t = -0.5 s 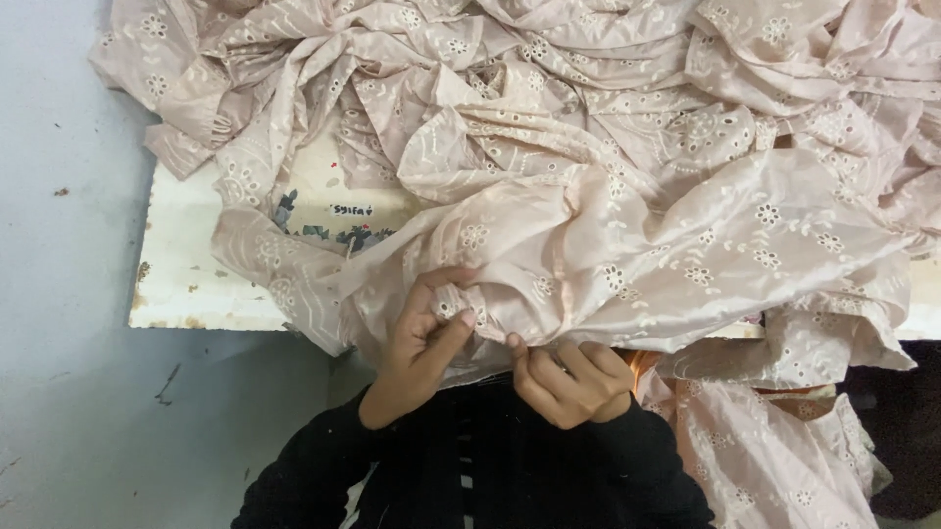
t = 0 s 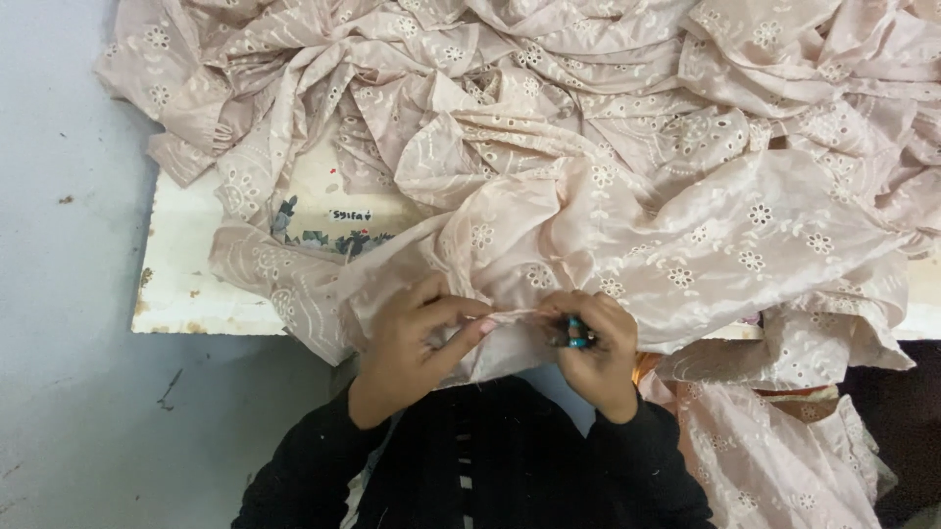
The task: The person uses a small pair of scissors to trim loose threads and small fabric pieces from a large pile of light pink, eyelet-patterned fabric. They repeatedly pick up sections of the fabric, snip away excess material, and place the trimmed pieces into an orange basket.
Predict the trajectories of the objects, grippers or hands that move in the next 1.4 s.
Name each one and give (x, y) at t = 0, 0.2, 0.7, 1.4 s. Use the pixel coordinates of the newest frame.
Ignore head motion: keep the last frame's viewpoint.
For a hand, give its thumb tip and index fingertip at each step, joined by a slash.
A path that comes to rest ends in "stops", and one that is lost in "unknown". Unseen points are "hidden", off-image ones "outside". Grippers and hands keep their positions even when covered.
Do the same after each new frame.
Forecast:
small teal thread scissors: (576, 335) (558, 363) (566, 336) (552, 344)
right hand: (549, 318)/(533, 313) (541, 328)/(529, 324) (534, 334)/(550, 317) (523, 332)/(527, 316)

